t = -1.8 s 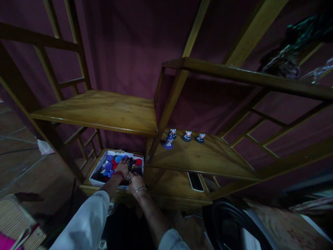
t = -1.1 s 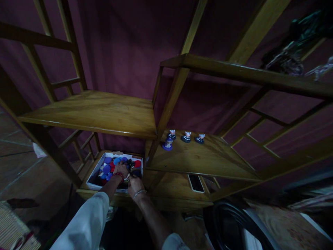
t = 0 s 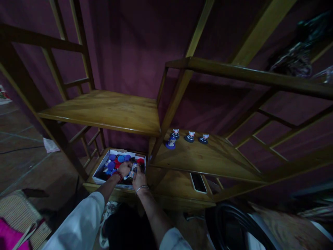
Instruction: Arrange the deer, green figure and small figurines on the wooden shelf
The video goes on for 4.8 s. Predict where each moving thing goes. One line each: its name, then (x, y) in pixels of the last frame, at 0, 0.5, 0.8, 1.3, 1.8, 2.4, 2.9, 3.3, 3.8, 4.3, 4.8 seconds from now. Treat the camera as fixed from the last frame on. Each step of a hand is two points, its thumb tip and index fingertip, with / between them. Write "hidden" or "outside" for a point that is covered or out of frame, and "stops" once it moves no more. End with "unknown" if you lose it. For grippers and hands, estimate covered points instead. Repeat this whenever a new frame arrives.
small white and purple figurine: (135, 169) (132, 174) (132, 174) (132, 174) (131, 174) (131, 174) (131, 174) (134, 173) (136, 173) (134, 176) (130, 174)
left hand: (131, 165)/(133, 168) (130, 169)/(132, 172) (128, 167)/(131, 166) (132, 163)/(132, 157) (130, 163)/(130, 159) (127, 164)/(128, 163) (122, 169)/(125, 162) (123, 173)/(125, 164) (123, 176)/(126, 166) unknown
right hand: (137, 175)/(138, 164) (134, 176)/(133, 172) (132, 176)/(133, 172) (133, 175)/(132, 173) (133, 176)/(132, 173) (133, 176)/(133, 173) (132, 176)/(132, 172) (133, 174)/(132, 171) (134, 175)/(133, 170) (134, 177)/(132, 171) (131, 179)/(130, 178)

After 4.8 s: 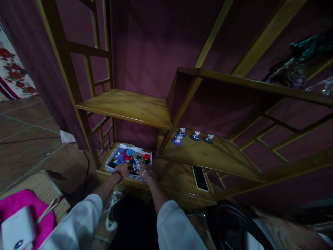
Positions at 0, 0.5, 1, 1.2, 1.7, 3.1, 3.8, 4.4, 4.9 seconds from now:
small white and purple figurine: (138, 167) (135, 167) (135, 167) (134, 166) (133, 166) hidden (145, 168) (152, 174) (153, 177)
round purple figurine base: hidden hidden hidden hidden hidden (129, 167) (136, 172) (142, 178) (143, 181)
left hand: (131, 172)/(132, 169) (130, 171)/(133, 166) (128, 171)/(132, 165) (128, 171)/(132, 164) (129, 170)/(133, 164) (131, 168)/(132, 161) (136, 174)/(134, 166) (141, 180)/(139, 170) (143, 186)/(141, 173)
right hand: (139, 171)/(137, 170) (139, 171)/(136, 168) (138, 169)/(136, 167) (136, 169)/(134, 162) (133, 168)/(133, 164) unknown

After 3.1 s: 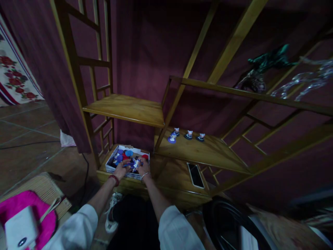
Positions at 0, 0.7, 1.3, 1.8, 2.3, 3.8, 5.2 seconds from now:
small white and purple figurine: hidden (143, 165) (149, 169) (150, 171) (151, 173) (146, 171) (145, 172)
round purple figurine base: (128, 165) (135, 168) (140, 172) (141, 174) (142, 176) stops
left hand: (130, 166)/(131, 160) (135, 170)/(133, 163) (140, 174)/(138, 165) (142, 178)/(139, 168) (141, 178)/(140, 170) (141, 179)/(141, 170) (141, 177)/(141, 173)

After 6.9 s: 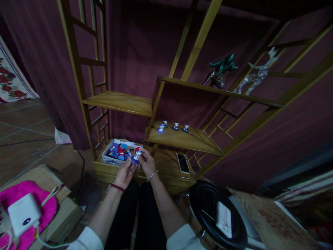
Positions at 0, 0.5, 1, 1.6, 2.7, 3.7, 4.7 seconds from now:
right hand: (138, 156)/(138, 149) (138, 158)/(137, 150) (137, 160)/(137, 152) (137, 160)/(136, 154) (136, 160)/(139, 155) (136, 161)/(138, 155) (137, 163)/(135, 157)

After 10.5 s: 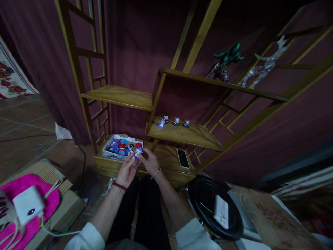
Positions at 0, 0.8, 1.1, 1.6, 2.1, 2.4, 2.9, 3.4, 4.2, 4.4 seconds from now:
small white and purple figurine: (138, 151) (139, 152) (139, 152) (143, 150) (147, 148) (149, 146) (157, 144) (166, 141) (175, 137) (176, 135)
round purple figurine base: (137, 157) (138, 157) (138, 156) (142, 156) (146, 152) (149, 151) (156, 149) (165, 146) (174, 141) (175, 139)
left hand: (135, 158)/(135, 152) (136, 158)/(137, 153) (137, 157)/(136, 153) (140, 157)/(139, 152) (145, 154)/(144, 149) (148, 153)/(146, 147) (153, 149)/(153, 144) (163, 146)/(161, 143) (173, 143)/(171, 139) (173, 142)/(173, 137)
right hand: (138, 155)/(138, 151) (139, 155)/(139, 151) (139, 155)/(139, 152) (143, 154)/(142, 152) (147, 153)/(146, 151) (148, 154)/(149, 148) (155, 152)/(155, 147) (165, 149)/(164, 143) (174, 144)/(173, 139) (176, 141)/(175, 137)

